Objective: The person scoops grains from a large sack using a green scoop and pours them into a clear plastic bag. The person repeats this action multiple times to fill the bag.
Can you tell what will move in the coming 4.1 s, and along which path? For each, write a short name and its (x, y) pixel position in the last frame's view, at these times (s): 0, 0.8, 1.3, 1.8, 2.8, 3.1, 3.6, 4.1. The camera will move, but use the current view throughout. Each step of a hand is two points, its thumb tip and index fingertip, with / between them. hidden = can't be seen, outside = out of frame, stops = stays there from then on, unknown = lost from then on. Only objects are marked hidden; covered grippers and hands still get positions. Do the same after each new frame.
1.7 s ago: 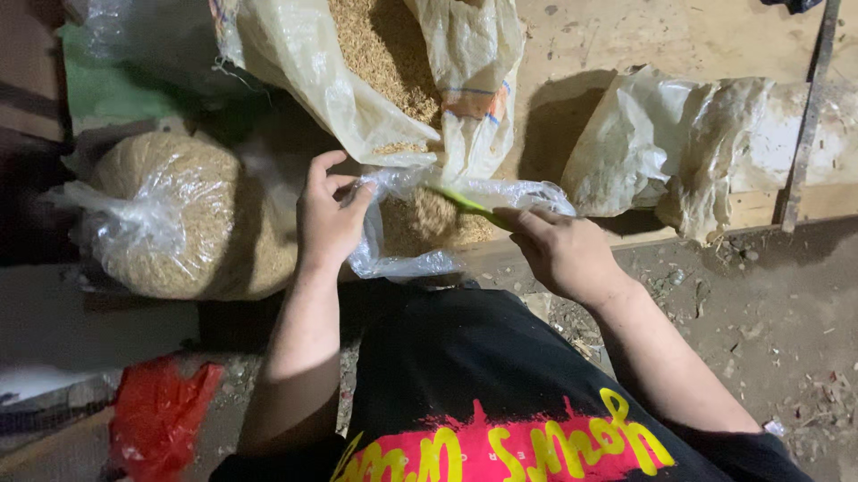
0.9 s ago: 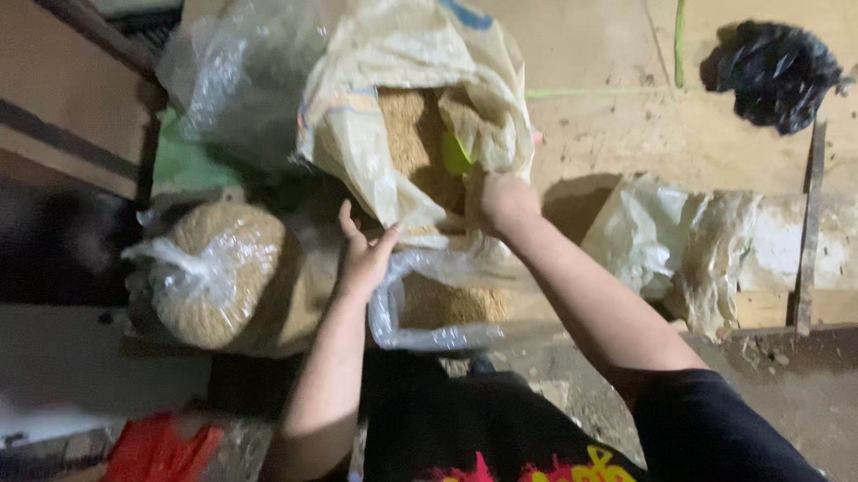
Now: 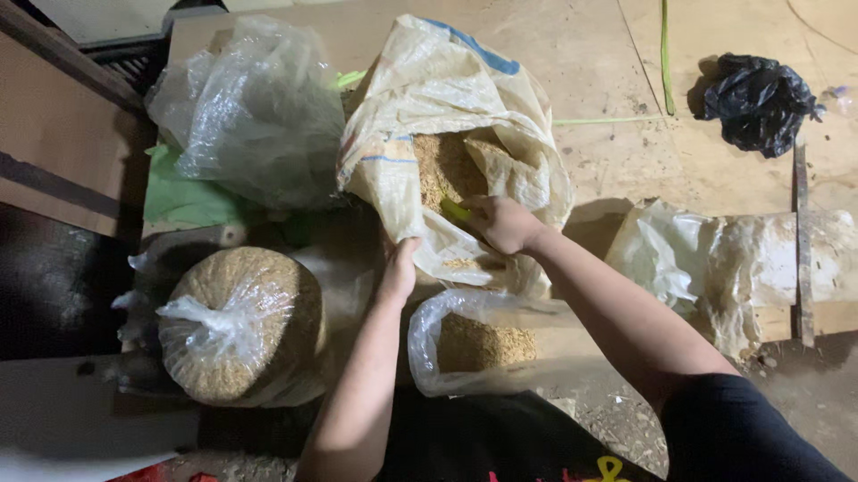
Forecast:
green plastic scoop: (459, 212) (500, 194) (547, 252) (542, 333) (473, 211) (445, 199) (452, 205) (507, 199)
open clear plastic bag: (488, 344) (510, 345) (516, 340) (514, 336) (493, 351) (493, 351) (493, 351) (510, 343)
large woven grain sack: (453, 150) (465, 169) (465, 169) (465, 169) (451, 158) (450, 151) (455, 157) (455, 157)
left hand: (416, 239)/(408, 222) (450, 313)/(440, 304) (451, 298)/(442, 295) (457, 303)/(448, 299) (438, 240)/(408, 214) (429, 241)/(412, 217) (436, 283)/(419, 264) (452, 318)/(443, 298)
right hand: (469, 219)/(463, 205) (527, 202)/(509, 191) (592, 261)/(570, 255) (595, 361)/(575, 335) (486, 228)/(490, 212) (453, 208)/(451, 195) (465, 209)/(455, 202) (543, 213)/(525, 204)

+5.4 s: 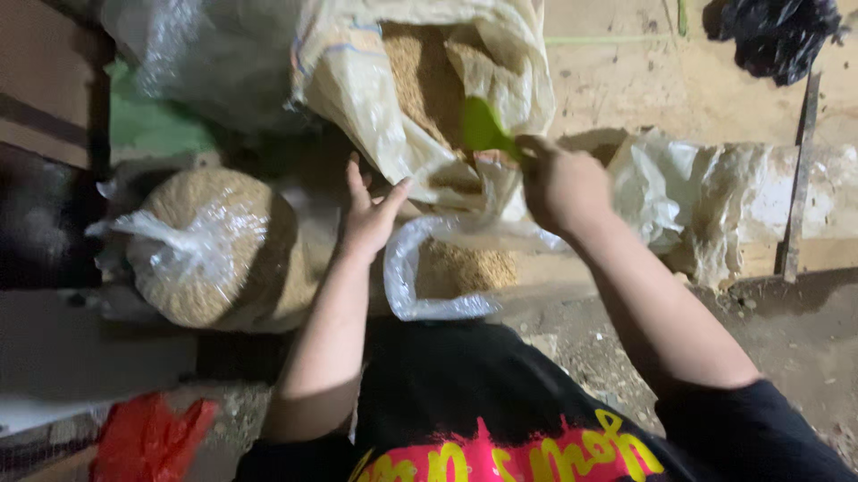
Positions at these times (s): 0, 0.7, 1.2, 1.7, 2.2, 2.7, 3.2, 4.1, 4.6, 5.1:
green plastic scoop: (493, 135) (413, 86) (422, 130) (455, 124) (529, 201) (567, 232) (599, 180) (693, 158) (574, 202) (632, 173)
open clear plastic bag: (466, 268) (466, 268) (466, 268) (466, 268) (489, 266) (485, 257) (483, 261) (518, 251) (486, 247) (470, 259)
large woven grain sack: (429, 67) (433, 66) (429, 66) (430, 68) (435, 92) stops
left hand: (405, 185)/(353, 160) (400, 183)/(394, 152) (395, 181)/(382, 143) (401, 192)/(365, 147) (411, 240)/(383, 213) (420, 266)/(399, 256) (390, 263)/(387, 260) (433, 272)/(428, 242) (400, 210)/(392, 194) (388, 230)/(385, 217)
right hand: (526, 162)/(522, 141) (433, 117)/(429, 113) (446, 142)/(441, 134) (497, 137)/(482, 137) (604, 214)/(583, 208) (599, 265)/(591, 239) (604, 234)/(606, 235) (643, 193)/(636, 206) (529, 220)/(519, 216) (581, 221)/(565, 221)

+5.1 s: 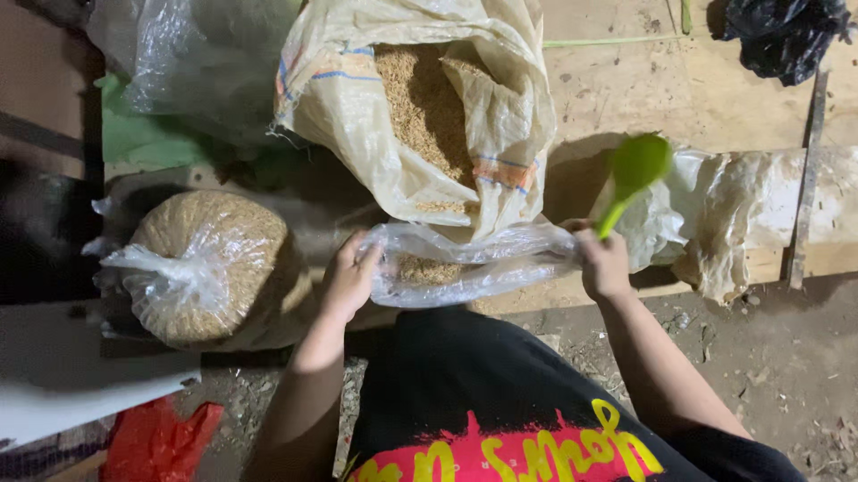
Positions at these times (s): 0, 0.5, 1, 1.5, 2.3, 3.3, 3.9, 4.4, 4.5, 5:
green plastic scoop: (630, 181) (586, 158) (479, 143) (435, 71) (410, 131) (483, 152) (482, 229) (505, 205) (520, 160) (460, 144)
open clear plastic bag: (466, 265) (463, 264) (465, 265) (465, 265) (465, 265) (471, 242) (466, 252) (465, 261) stops
large woven grain sack: (421, 91) (421, 91) (435, 93) (438, 84) (427, 74) (438, 109) (438, 109) (438, 109) (438, 109) (429, 68)
left hand: (381, 242)/(378, 227) (378, 251)/(367, 237) (411, 177)/(345, 158) (387, 176)/(388, 163) (378, 171)/(384, 158) (386, 269)/(360, 259) (394, 284)/(373, 265) (379, 277)/(354, 260) (374, 268)/(347, 251) (404, 150)/(362, 126)
right hand: (577, 230)/(561, 230) (587, 197)/(591, 215) (516, 177)/(517, 167) (460, 106)/(466, 106) (431, 147)/(418, 147) (525, 169)/(501, 160) (512, 242)/(507, 230) (558, 229)/(540, 203) (570, 199)/(558, 165) (484, 149)/(476, 144)

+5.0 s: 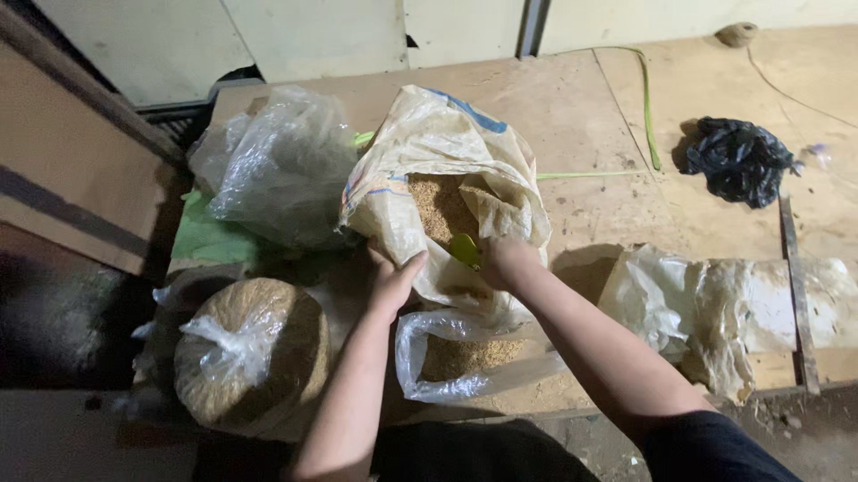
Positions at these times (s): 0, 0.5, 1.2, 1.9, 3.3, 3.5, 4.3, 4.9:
green plastic scoop: (468, 252) (447, 231) (471, 213) (491, 289) (485, 243) (487, 229) (450, 242) (458, 236)
open clear plastic bag: (475, 357) (475, 357) (462, 345) (461, 337) (451, 335) stops
large woven grain sack: (445, 195) (443, 187) (434, 185) (434, 185) (442, 175) (446, 180) (453, 190) (439, 186)
left hand: (422, 255)/(388, 236) (408, 270)/(396, 238) (412, 316)/(407, 297) (403, 293)/(400, 298) (423, 276)/(404, 247) (417, 290)/(412, 261) (424, 303)/(412, 268) (418, 301)/(390, 261)
right hand: (487, 256)/(481, 252) (435, 236)/(441, 229) (487, 224)/(480, 217) (527, 304)/(507, 291) (510, 249)/(511, 258) (502, 237)/(505, 243) (461, 255)/(461, 247) (473, 250)/(470, 244)

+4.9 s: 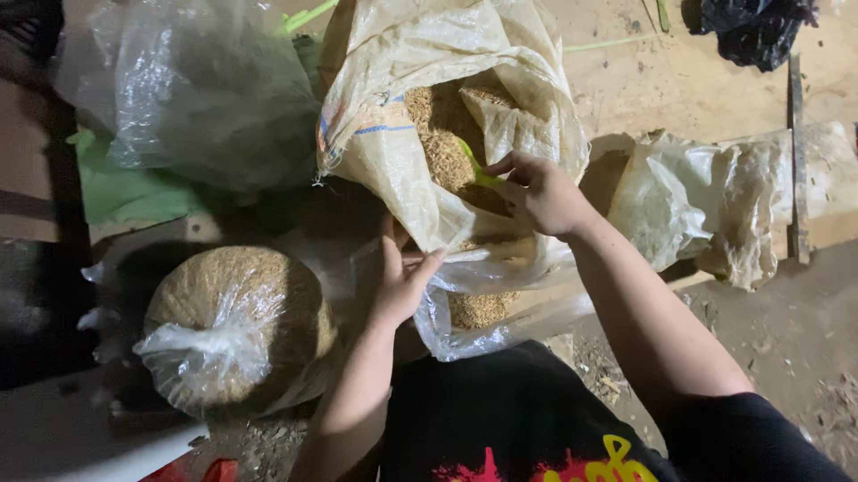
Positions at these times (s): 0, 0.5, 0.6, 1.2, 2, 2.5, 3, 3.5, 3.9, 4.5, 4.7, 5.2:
green plastic scoop: (475, 171) (513, 194) (517, 220) (533, 276) (498, 202) (516, 206) (447, 181) (465, 193) (505, 183) (538, 259) (529, 276) (524, 191)
open clear plastic bag: (493, 308) (512, 293) (514, 291) (513, 285) (484, 291) (484, 291) (484, 291) (484, 291) (495, 290) (495, 281) (493, 282) (494, 288)
large woven grain sack: (452, 112) (459, 137) (459, 137) (459, 137) (459, 137) (440, 100) (436, 96) (438, 94) (438, 107) (438, 107) (438, 107) (440, 88)
left hand: (438, 256)/(392, 209) (427, 259)/(423, 262) (427, 255)/(423, 258) (433, 276)/(406, 262) (435, 261)/(380, 238) (423, 226)/(372, 194) (428, 231)/(401, 198) (431, 241)/(371, 197) (429, 272)/(421, 274) (435, 253)/(427, 252) (435, 253)/(427, 253) (434, 209)/(357, 199)
right hand: (496, 189)/(490, 179) (546, 209)/(528, 200) (554, 229)/(532, 219) (581, 283)/(576, 272) (540, 226)/(538, 222) (550, 216)/(537, 214) (458, 193)/(459, 183) (481, 200)/(474, 188) (532, 194)/(525, 182) (572, 276)/(558, 258) (580, 277)/(578, 265) (556, 194)/(556, 195)

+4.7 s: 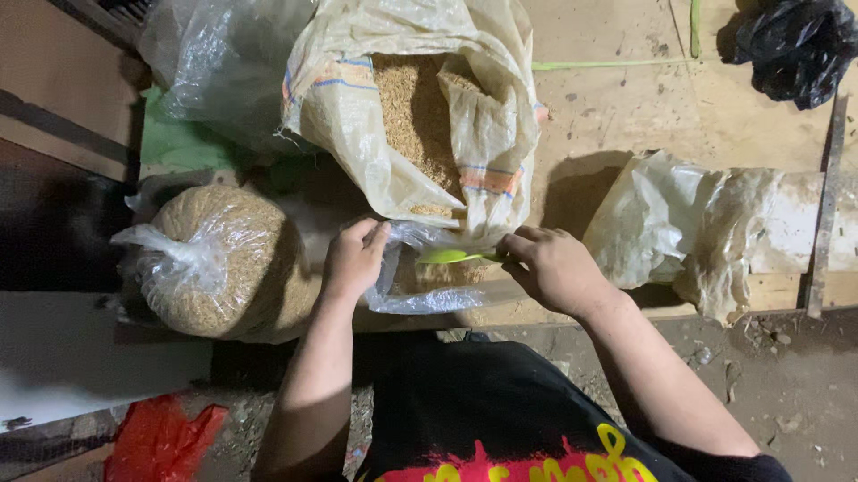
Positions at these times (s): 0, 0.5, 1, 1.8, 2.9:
green plastic scoop: (457, 256) (472, 178) (457, 104) (406, 167) (465, 150)
large woven grain sack: (414, 94) (415, 78) (422, 85) (427, 97) (403, 117)
left hand: (387, 227)/(386, 229) (395, 188)/(336, 172) (382, 195)/(363, 161) (383, 195)/(380, 170) (387, 243)/(354, 211)
right hand: (506, 264)/(507, 253) (498, 183)/(507, 187) (477, 112)/(489, 119) (418, 177)/(419, 165) (492, 165)/(485, 159)

